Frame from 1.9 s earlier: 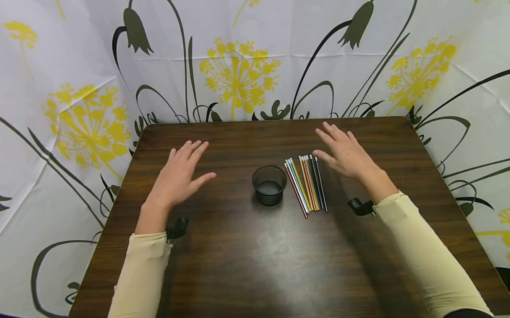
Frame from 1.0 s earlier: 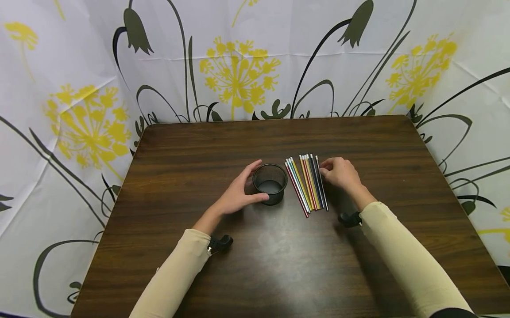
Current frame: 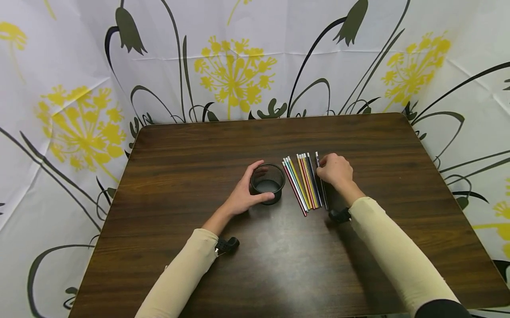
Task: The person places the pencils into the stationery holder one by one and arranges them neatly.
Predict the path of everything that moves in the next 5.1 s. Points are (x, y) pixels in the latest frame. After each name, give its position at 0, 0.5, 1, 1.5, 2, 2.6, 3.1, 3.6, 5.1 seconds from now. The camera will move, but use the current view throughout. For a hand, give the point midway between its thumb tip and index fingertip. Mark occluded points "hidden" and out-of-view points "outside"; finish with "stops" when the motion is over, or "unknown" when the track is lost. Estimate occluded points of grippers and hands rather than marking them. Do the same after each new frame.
dark blue pencil: (321, 179) (315, 151) (283, 155) (275, 173) (270, 179) (269, 171) stops
right hand: (310, 166) (307, 137) (275, 148) (266, 168) (262, 175) (259, 166) (258, 160) (260, 158) (306, 169)

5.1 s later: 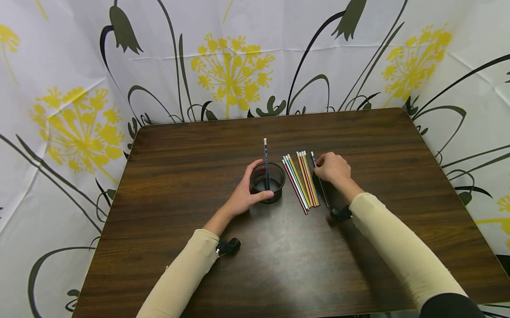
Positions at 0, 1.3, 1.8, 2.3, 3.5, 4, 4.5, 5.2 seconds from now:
dark blue pencil: (320, 179) (278, 162) (274, 170) (272, 169) stops
right hand: (306, 167) (270, 155) (266, 165) (263, 163) (261, 159) (277, 153) (299, 163) (302, 167)

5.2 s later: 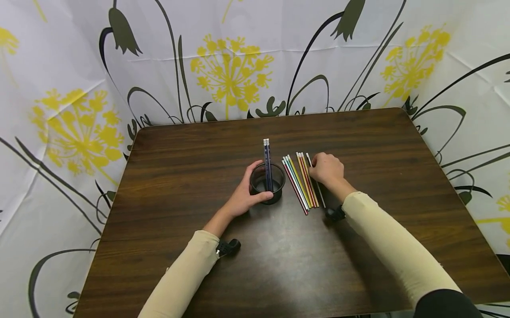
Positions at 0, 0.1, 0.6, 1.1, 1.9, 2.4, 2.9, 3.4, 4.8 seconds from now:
black pencil: (316, 180) (316, 180) (310, 155) (279, 161) (269, 178) (267, 175) (266, 169) stops
right hand: (302, 168) (303, 166) (301, 140) (271, 154) (259, 175) (257, 170) (256, 161) (255, 159) (297, 164)

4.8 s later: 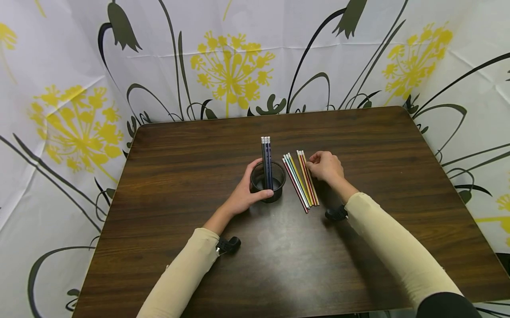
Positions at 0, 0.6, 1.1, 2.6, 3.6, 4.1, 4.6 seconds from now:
yellow pencil: (311, 178) (313, 179) (314, 180) (282, 166) (275, 169) (275, 165) (274, 165)
right hand: (297, 163) (299, 166) (300, 166) (272, 162) (267, 164) (265, 159) (264, 155)

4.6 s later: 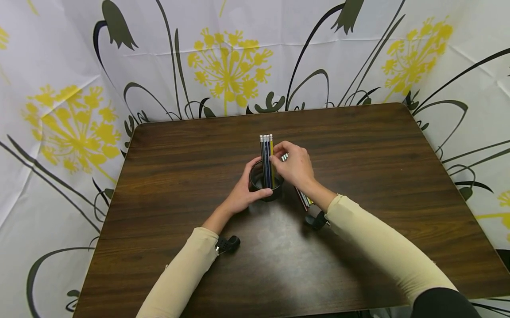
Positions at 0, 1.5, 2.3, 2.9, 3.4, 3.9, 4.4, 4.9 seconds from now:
red pencil: hidden (309, 177) (312, 166) (292, 143) (270, 164) (264, 174) (263, 173) (263, 167)
right hand: (262, 154) (295, 165) (299, 152) (283, 129) (259, 157) (254, 170) (253, 169) (251, 163)

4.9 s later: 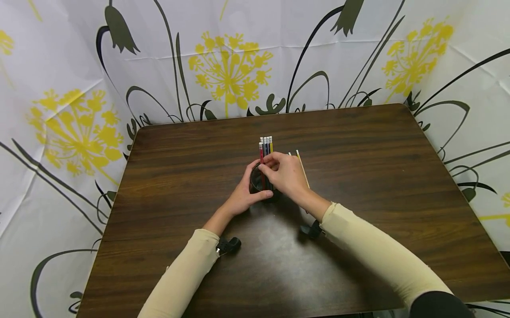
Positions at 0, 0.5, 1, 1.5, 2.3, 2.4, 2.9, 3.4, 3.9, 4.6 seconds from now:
yellow pencil: (305, 177) (305, 177) (305, 177) (306, 177) (307, 178) (307, 177) (308, 166) (298, 141) (285, 151) (277, 164)
right hand: (252, 165) (251, 162) (251, 162) (260, 153) (292, 166) (292, 166) (295, 153) (290, 132) (276, 142) (268, 158)

